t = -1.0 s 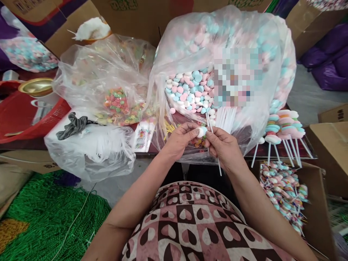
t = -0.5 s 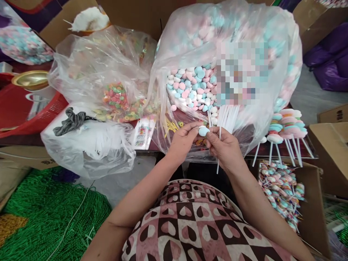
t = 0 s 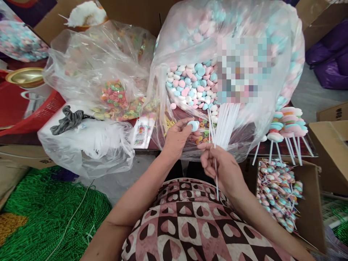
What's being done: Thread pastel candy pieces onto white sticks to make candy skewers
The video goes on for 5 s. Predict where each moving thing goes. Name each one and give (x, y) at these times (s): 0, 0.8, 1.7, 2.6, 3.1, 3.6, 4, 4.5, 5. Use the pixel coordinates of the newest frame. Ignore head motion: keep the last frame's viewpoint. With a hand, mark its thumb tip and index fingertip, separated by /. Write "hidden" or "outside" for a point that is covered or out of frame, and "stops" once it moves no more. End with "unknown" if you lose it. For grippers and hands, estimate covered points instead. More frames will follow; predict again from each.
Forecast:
white stick: (216, 173) (212, 169) (207, 160) (227, 142) (225, 142) (221, 141) (217, 142) (210, 146) (212, 146)
blue and white marshmallow candy: (194, 125) (198, 132) (197, 132) (227, 132) (226, 134) (221, 134) (217, 135) (208, 139) (210, 140)
small orange gummy ring: hidden hidden hidden hidden hidden hidden (196, 121) (200, 123) (209, 133)
left hand: (197, 123)/(194, 119) (199, 133)/(199, 126) (197, 134)/(200, 130) (199, 126)/(206, 118) (193, 121)/(193, 121) (202, 129)/(204, 126) (194, 121)/(195, 122) (198, 124)/(200, 124) (212, 126)/(206, 133)
right hand: (208, 146)/(198, 147) (200, 147)/(194, 153) (200, 151)/(198, 157) (225, 138)/(217, 141) (225, 138)/(218, 142) (220, 139)/(214, 142) (216, 141)/(210, 144) (209, 145)/(202, 149) (211, 146)/(205, 151)

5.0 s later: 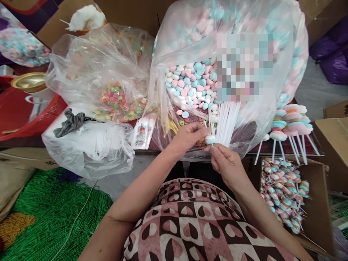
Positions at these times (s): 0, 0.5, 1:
white stick: (212, 146) (225, 140) (224, 141)
blue and white marshmallow candy: (210, 140) (225, 132) (223, 133)
small orange gummy ring: (209, 133) (225, 127) (223, 128)
left hand: (212, 126)/(206, 133) (204, 129)/(204, 129) (198, 126)/(200, 127)
right hand: (211, 146)/(205, 151) (224, 138)/(218, 141) (222, 139)/(216, 144)

